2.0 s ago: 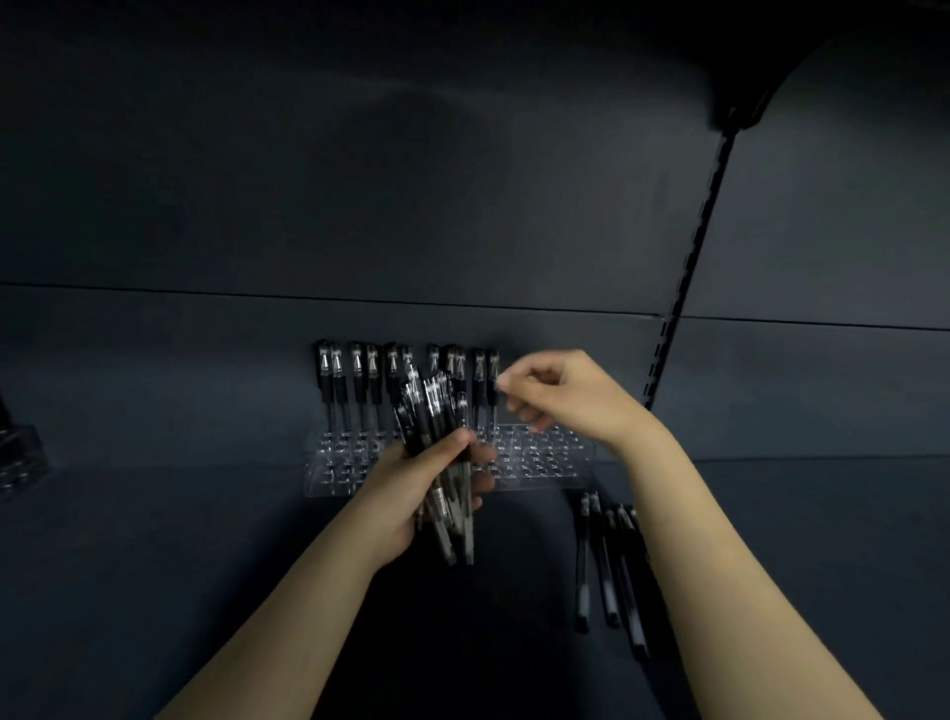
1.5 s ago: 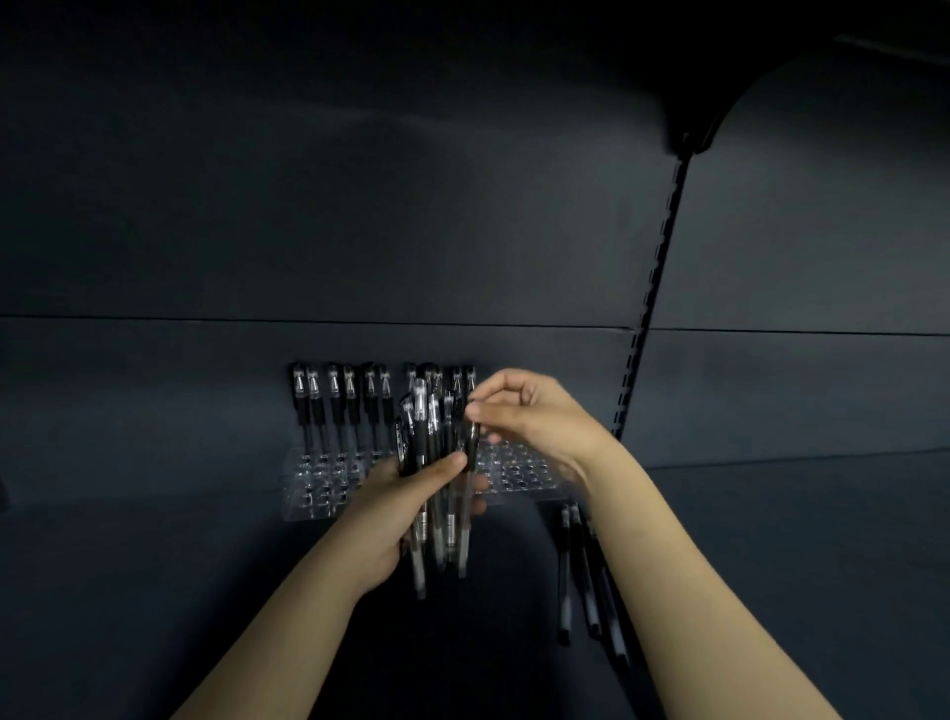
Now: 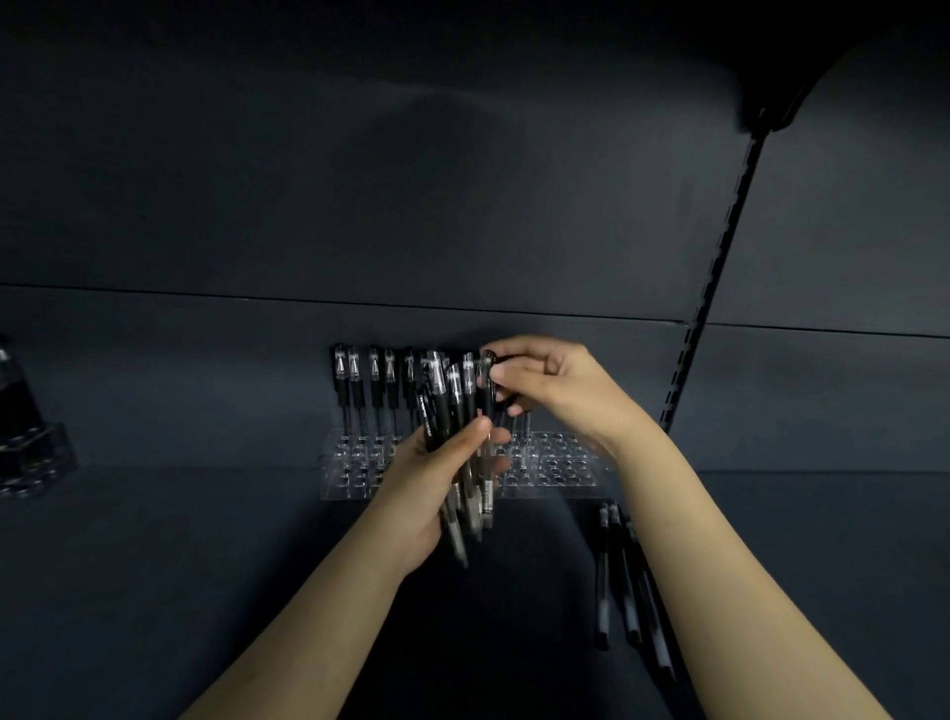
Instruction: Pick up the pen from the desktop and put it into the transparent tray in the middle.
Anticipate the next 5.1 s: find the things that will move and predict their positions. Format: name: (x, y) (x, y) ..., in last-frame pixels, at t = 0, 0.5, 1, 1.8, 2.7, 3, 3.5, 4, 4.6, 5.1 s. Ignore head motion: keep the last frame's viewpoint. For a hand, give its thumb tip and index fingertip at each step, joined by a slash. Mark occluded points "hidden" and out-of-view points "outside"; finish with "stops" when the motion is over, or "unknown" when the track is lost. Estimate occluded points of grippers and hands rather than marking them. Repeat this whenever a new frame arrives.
bunch of black gel pens: (456, 445) (456, 454) (448, 450) (452, 453) (460, 454) (459, 452) (467, 463) (487, 469) (480, 461) (479, 459)
black gel pen: (488, 430) (579, 371) (550, 399) stops
black gel pen: hidden hidden hidden (523, 391) (561, 399) stops
black gel pen: hidden hidden hidden hidden (488, 431) (493, 427) (549, 382) (599, 376) (577, 400) (576, 398)
left hand: (491, 423)/(495, 418) (485, 426)/(492, 428) (477, 424)/(479, 424) (485, 427)/(491, 420) (496, 435)/(504, 429) (499, 427)/(500, 418) (506, 435)/(512, 437) (516, 438)/(522, 441) (499, 426)/(512, 429) (504, 420)/(516, 426)
right hand: (493, 374)/(484, 357) (604, 316)/(605, 307) (552, 347)/(557, 358) (548, 339)/(555, 322) (569, 364)/(565, 361) (532, 351)/(531, 348) (584, 325)/(587, 313) (620, 327)/(618, 313) (581, 363)/(584, 352) (524, 381)/(515, 368)

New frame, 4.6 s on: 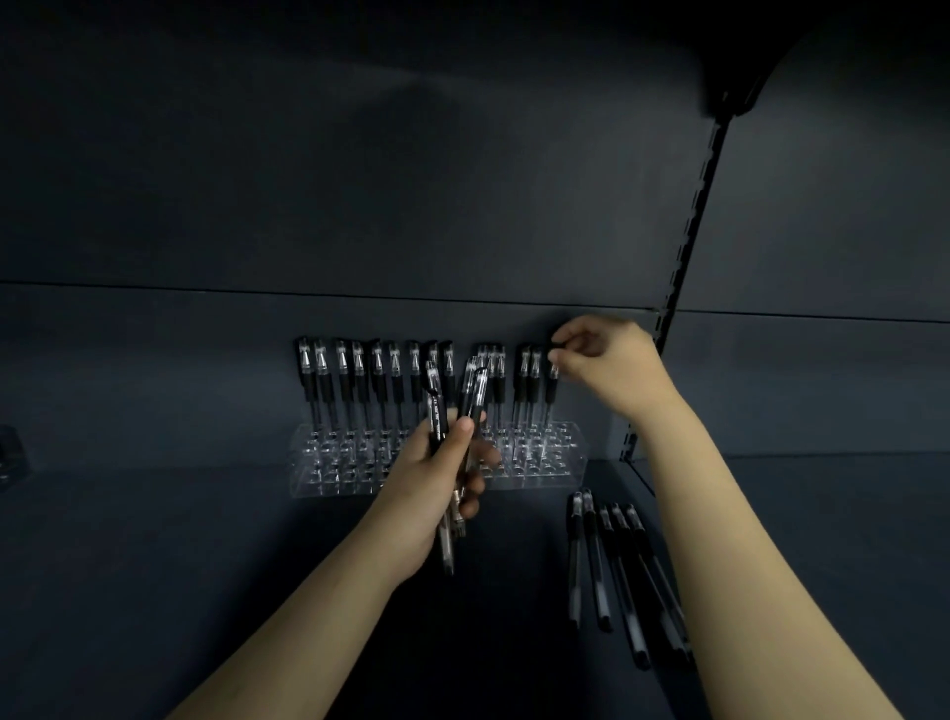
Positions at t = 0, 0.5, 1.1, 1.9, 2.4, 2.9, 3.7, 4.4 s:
bunch of black gel pens: (451, 453) (449, 450) (444, 451) (429, 446) (267, 449) (235, 451) (220, 443) hidden
black gel pen: hidden (481, 423) (590, 355) (565, 387) stops
black gel pen: hidden hidden (474, 405) (463, 396) (353, 369) (322, 374) (310, 393) hidden
left hand: (470, 417)/(484, 420) (474, 410)/(487, 416) (475, 418)/(491, 417) (460, 408)/(477, 408) (298, 394)/(324, 405) (261, 396)/(275, 416) (235, 384)/(266, 410) (276, 397)/(304, 415)
right hand: (553, 352)/(556, 341) (494, 371)/(485, 358) (617, 303)/(618, 294) (543, 323)/(544, 320) (367, 302)/(380, 289) (312, 308)/(319, 300) (295, 349)/(294, 345) (267, 351)/(269, 343)

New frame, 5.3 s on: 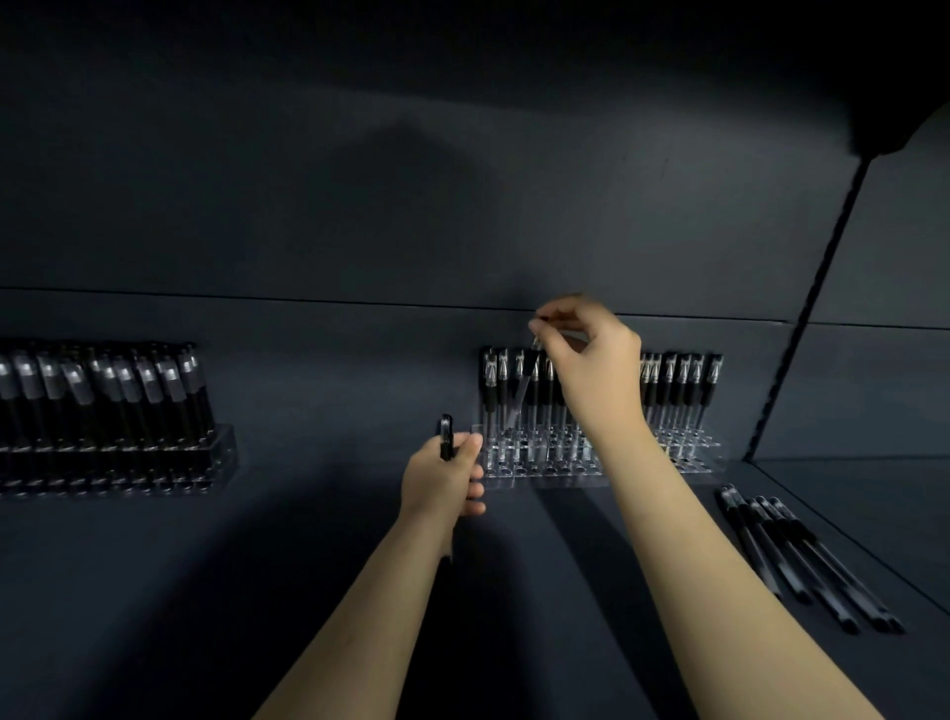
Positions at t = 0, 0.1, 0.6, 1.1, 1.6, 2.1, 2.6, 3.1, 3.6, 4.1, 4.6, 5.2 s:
bunch of black gel pens: (800, 558) (800, 558) (800, 558) (800, 558) (800, 558) (800, 558) (800, 558) (800, 558) (800, 558) (798, 552) (804, 553) (762, 550)
black gel pen: (525, 380) (524, 383) (515, 393) stops
black gel pen: (448, 482) (448, 484) (450, 483) (442, 469) (472, 447) (548, 369) (536, 386) (531, 398) stops
left hand: (476, 432)/(477, 434) (480, 432)/(479, 435) (479, 434)/(477, 436) (436, 404)/(459, 437) (483, 391)/(488, 396) (488, 439)/(479, 432) (488, 439)/(476, 430) (489, 440)/(474, 434) (649, 513)/(616, 509) (832, 536)/(706, 490) (821, 537)/(741, 505) (773, 531)/(749, 523)
right hand: (540, 322)/(540, 316) (538, 327)/(538, 321) (520, 350)/(518, 342) (528, 348)/(525, 340) (490, 368)/(492, 358) (577, 316)/(573, 305) (556, 334)/(549, 327) (548, 360)/(551, 348) (796, 481)/(834, 512) (799, 474)/(813, 500) (786, 493)/(796, 508) (792, 498)/(791, 506)

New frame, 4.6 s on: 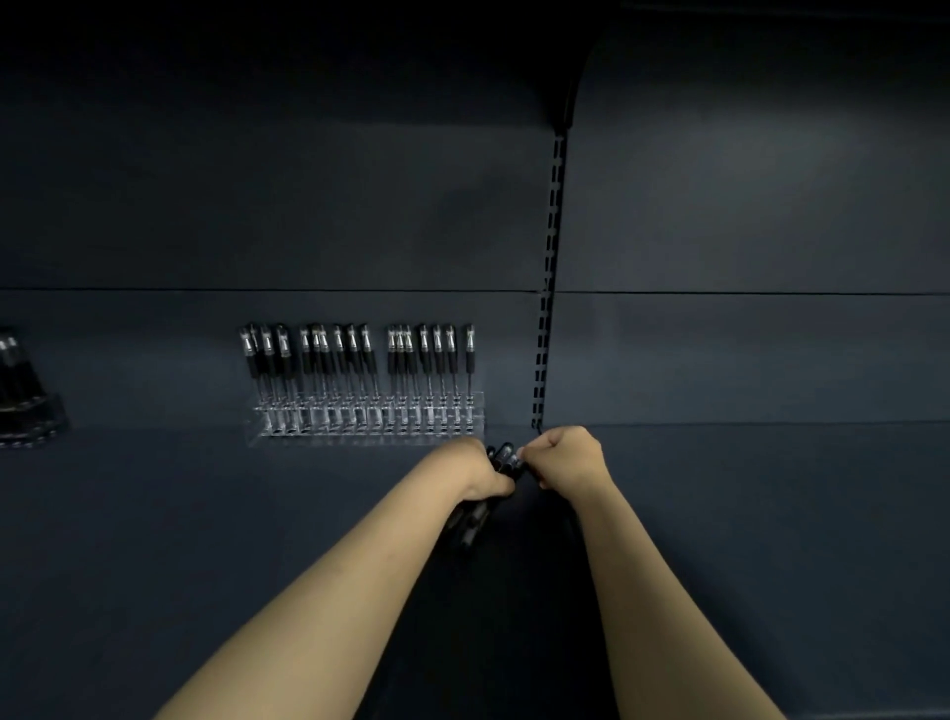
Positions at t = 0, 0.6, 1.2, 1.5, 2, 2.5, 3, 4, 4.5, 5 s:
bunch of black gel pens: (482, 494) (433, 490) (297, 460) (224, 438) (195, 417) (206, 410) (205, 409) (191, 401) (193, 402) (208, 406)
black gel pen: hidden (489, 493) (469, 507) (357, 429) (286, 340) (292, 346) (299, 352) hidden hidden hidden
black gel pen: hidden hidden hidden hidden hidden hidden hidden (238, 384) (282, 353) (316, 340)
left hand: (512, 482)/(473, 459) (468, 477)/(461, 472) (346, 431)/(344, 449) (268, 404)/(275, 405) (242, 389)/(244, 397) (248, 392)/(255, 401) (248, 391)/(252, 399) (237, 378)/(251, 389) (235, 381)/(253, 389) (244, 392)/(263, 395)
right hand: (525, 449)/(530, 463) (512, 451)/(514, 458) (440, 468)/(448, 459) (357, 381)/(373, 369) (289, 294)/(308, 283) (288, 301)/(300, 288) (296, 313)/(308, 301) (246, 344)/(249, 338) (309, 295)/(313, 289) (327, 288)/(330, 282)

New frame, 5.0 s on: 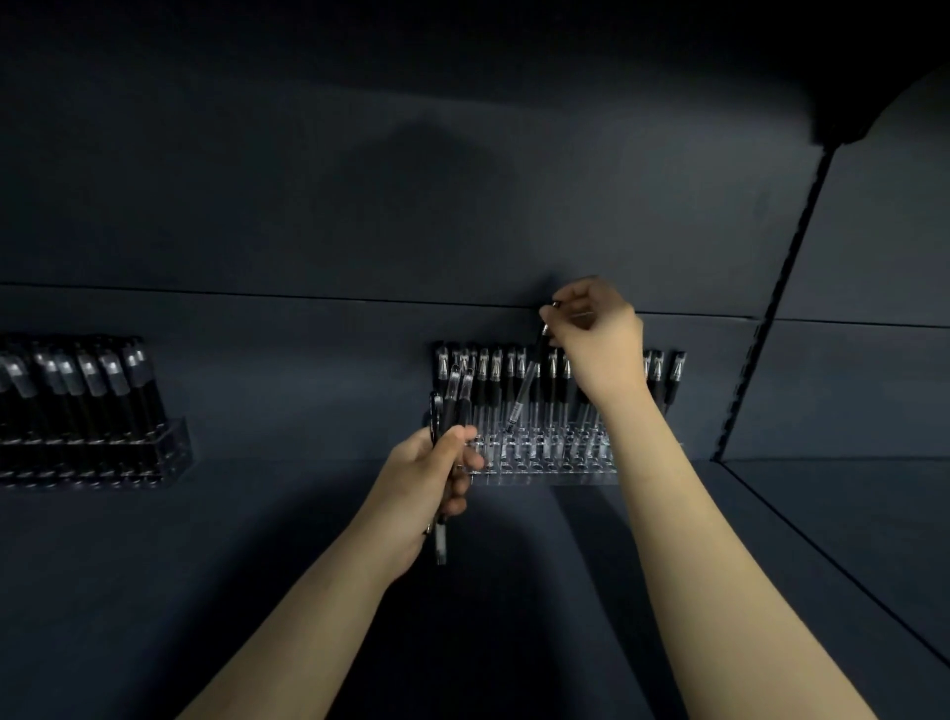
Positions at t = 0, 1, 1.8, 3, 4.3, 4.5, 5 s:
bunch of black gel pens: (448, 453) (439, 453) (447, 443) (459, 429) hidden hidden hidden
black gel pen: hidden (462, 412) (550, 368) hidden hidden hidden hidden
left hand: (460, 430)/(477, 432) (450, 405)/(456, 437) (455, 420)/(469, 410) (462, 416)/(478, 421) (462, 420)/(487, 425) (460, 420)/(485, 427) (457, 418)/(479, 431)
right hand: (549, 308)/(558, 301) (484, 359)/(488, 356) (582, 313)/(586, 303) (508, 347)/(509, 338) (585, 313)/(587, 301) (571, 318)/(572, 307) (563, 323)/(561, 314)

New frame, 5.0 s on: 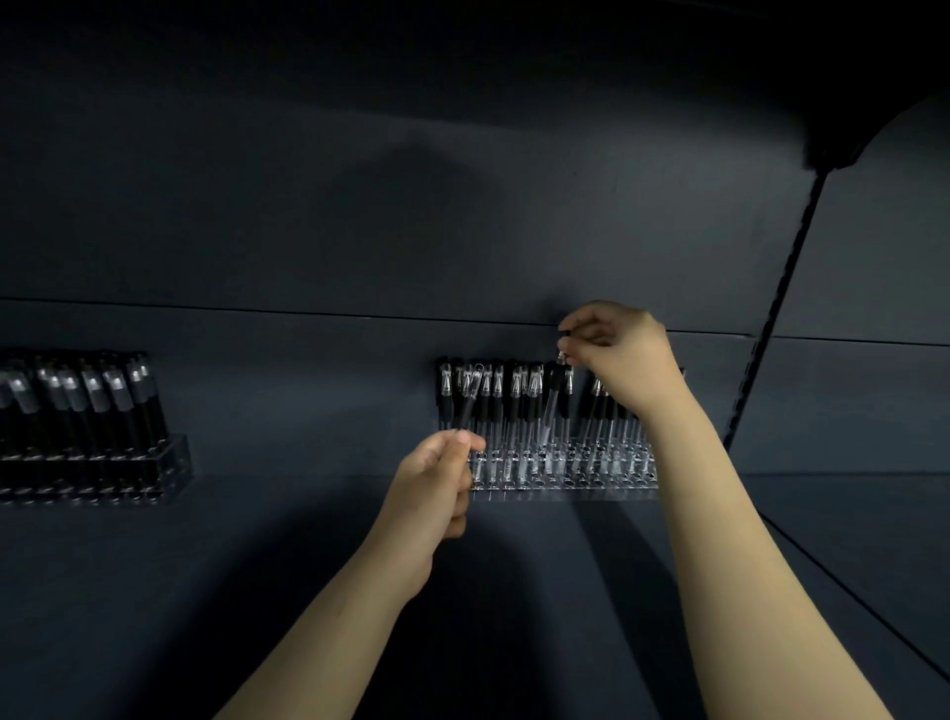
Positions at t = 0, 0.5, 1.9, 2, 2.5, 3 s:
black gel pen: (465, 428) (467, 427) (570, 388) (584, 383) (583, 389) (562, 408)
left hand: (461, 435)/(483, 448) (463, 436)/(485, 447) (464, 446)/(433, 440) (470, 450)/(429, 444) stops
right hand: (566, 340)/(563, 332) (541, 376)/(542, 367) (594, 330)/(599, 320) (604, 327)/(607, 316) (600, 335)/(601, 325) (559, 380)/(562, 372)

